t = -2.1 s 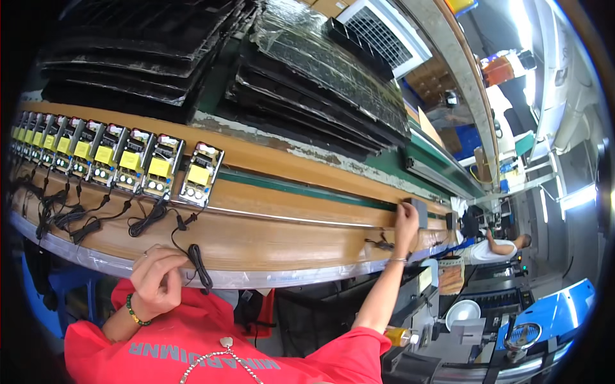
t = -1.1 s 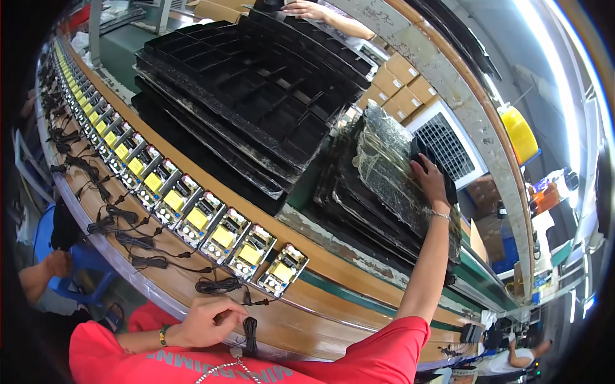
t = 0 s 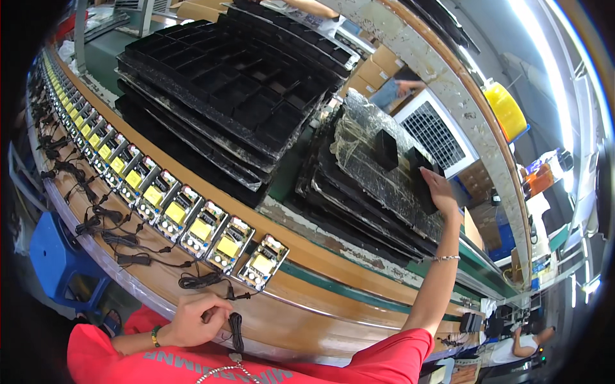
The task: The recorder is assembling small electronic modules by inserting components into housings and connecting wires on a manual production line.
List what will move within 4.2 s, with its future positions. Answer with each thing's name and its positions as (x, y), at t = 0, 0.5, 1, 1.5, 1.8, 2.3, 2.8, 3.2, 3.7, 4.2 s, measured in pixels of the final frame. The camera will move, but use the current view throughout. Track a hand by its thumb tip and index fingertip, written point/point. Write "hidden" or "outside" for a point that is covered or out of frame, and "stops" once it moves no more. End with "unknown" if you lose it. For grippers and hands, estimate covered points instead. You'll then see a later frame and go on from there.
black plastic cover: (432, 192) (438, 185) (470, 259) (388, 299) (340, 281) (330, 289) (299, 273) (292, 268) stops
left hand: (223, 310)/(229, 309) (225, 313)/(229, 312) (225, 309)/(232, 308) (241, 309)/(237, 287) (251, 299)/(246, 283) (250, 294)/(262, 301) (252, 291)/(267, 310) (245, 282)/(249, 293) (245, 278)/(249, 297) (246, 273)/(244, 284)
right hand: (423, 170)/(422, 171) (436, 189)/(445, 190) (460, 274)/(497, 276) (371, 313)/(382, 297) (326, 300)/(337, 274) (314, 302)/(325, 277) (295, 283)/(274, 253) (288, 281)/(265, 255) (283, 283)/(264, 254) (283, 281)/(265, 252)

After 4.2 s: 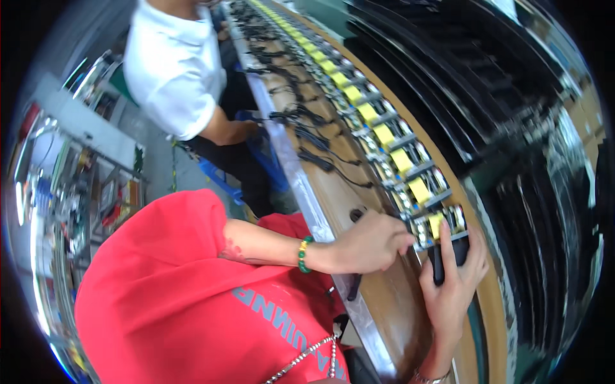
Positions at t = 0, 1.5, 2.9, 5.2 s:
black plastic cover: (450, 256) (449, 257) (446, 209) (431, 183)
circuit board module with cable: (439, 227) (437, 225) (418, 237) (418, 237)
circuit board module with cable: (423, 189) (423, 189) (416, 189) (394, 193)
left hand: (413, 229)/(402, 241) (395, 241)/(391, 245) (394, 207)/(384, 228) (375, 185)/(372, 189)
right hand: (434, 265)/(441, 222) (437, 264)/(446, 221) (435, 221)/(425, 192) (421, 196)/(411, 163)

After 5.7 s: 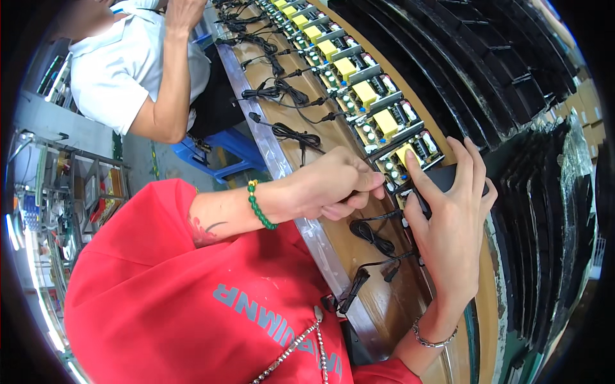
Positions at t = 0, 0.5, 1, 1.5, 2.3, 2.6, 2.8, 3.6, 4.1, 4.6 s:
black plastic cover: (438, 182) (464, 169) (429, 143) (426, 145) (428, 146) (414, 110) (409, 110) (408, 108) (410, 108) (395, 78)
circuit board module with cable: (406, 158) (375, 156) stops
circuit board module with cable: (386, 123) (386, 123) (384, 126) (385, 122) (373, 117) (354, 117) stops
circuit board module with cable: (365, 93) (365, 93) (365, 93) (365, 93) (365, 93) (369, 99) (372, 103) (379, 106) (386, 110) (391, 121)
left hand: (384, 174)/(375, 197) (357, 170)/(355, 152) (354, 171)/(351, 172) (364, 147)/(363, 147) (355, 141)/(350, 148) (339, 131)/(333, 127) (343, 135)/(338, 147) (349, 120)/(345, 136) (350, 117)/(344, 128) (327, 118)/(322, 125)
right hand: (421, 194)/(417, 160) (445, 183)/(434, 135) (418, 154)/(406, 120) (415, 158)/(405, 125) (412, 158)/(405, 126) (406, 122)/(392, 92) (399, 122)/(387, 94) (393, 125)/(383, 97) (398, 123)/(385, 96) (389, 91)/(374, 71)

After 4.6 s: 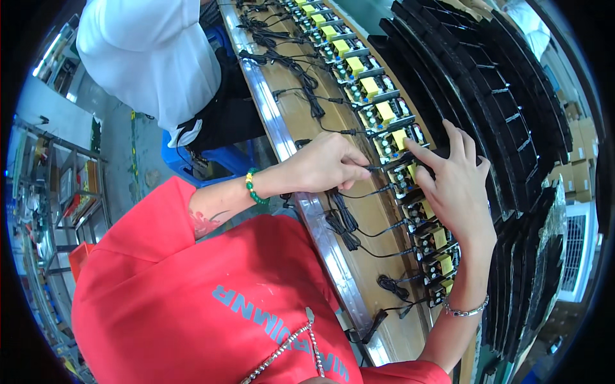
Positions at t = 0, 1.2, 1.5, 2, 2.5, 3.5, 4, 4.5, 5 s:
black plastic cover: (440, 158) (444, 165) (503, 252) (500, 308) (455, 313) (461, 315) stops
black plastic cover: hidden hidden hidden hidden hidden (551, 246) (539, 270) (445, 303) (461, 281)
circuit board module with cable: (399, 141) (400, 143) (405, 144) (412, 160) (420, 181) (421, 189) stops
left hand: (366, 176)/(356, 178) (380, 153)/(369, 171) (382, 157)/(375, 176) (386, 166)/(375, 184) (393, 185)/(382, 203) (386, 204)/(380, 204) (414, 255)/(434, 248) (417, 315)/(466, 315) (340, 181)/(347, 156)
right hand: (430, 166)/(418, 140) (433, 175)/(430, 146) (519, 257)/(513, 221) (486, 320)/(512, 293) (427, 328)/(476, 282) (548, 252)/(556, 265) (518, 292)/(548, 308) (408, 376)/(493, 312) (457, 279)/(460, 309)

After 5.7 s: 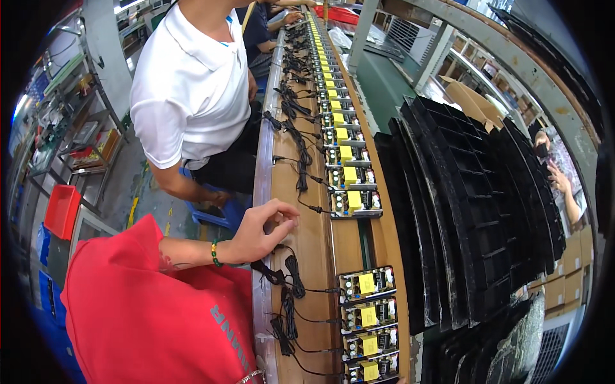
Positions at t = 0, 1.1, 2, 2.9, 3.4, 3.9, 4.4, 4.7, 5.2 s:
black plastic cover: hidden hidden outside outside (372, 375) (371, 373) (372, 371) (368, 378) (368, 378)
left hand: (288, 222)/(294, 215) (284, 219)/(294, 214) (290, 227)/(297, 227) (288, 231)/(296, 232) (291, 236)/(299, 238) (287, 237)/(295, 240) stops
right hand: outside outside/(409, 383) outside outside/(390, 376) outside/(411, 365) outside/(412, 364) outside/(425, 362) unknown

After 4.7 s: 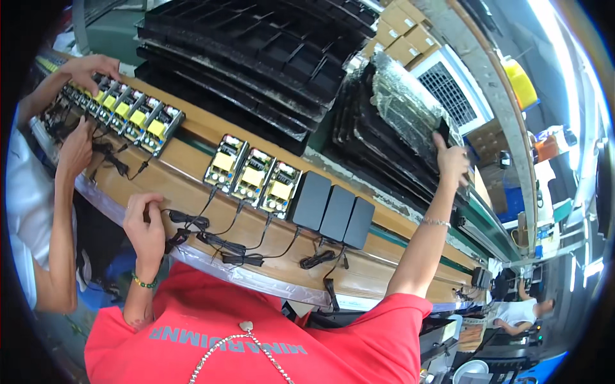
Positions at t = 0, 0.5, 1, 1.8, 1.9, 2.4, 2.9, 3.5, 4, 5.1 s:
black plastic cover: (443, 134) (442, 153) (320, 189) (272, 192) (284, 193) (285, 189) (285, 188) (278, 186) (283, 197) (283, 197)
black plastic cover: hidden hidden hidden hidden hidden hidden hidden (418, 120) (444, 126) (252, 180)
left hand: (150, 202)/(155, 200) (150, 205)/(154, 203) (155, 201)/(158, 199) (158, 207)/(162, 203) (159, 208)/(163, 204) (160, 208)/(164, 206) (157, 210)/(164, 206) (154, 207)/(159, 206) (153, 208)/(158, 207) (161, 209)/(165, 207)
right hand: (433, 134)/(465, 148) (412, 160)/(480, 146) (329, 216)/(329, 131) (286, 211)/(259, 129) (297, 222)/(281, 137) (297, 213)/(296, 147) (301, 216)/(295, 148) (285, 209)/(289, 146) (433, 131)/(456, 136) (265, 153)/(289, 135)

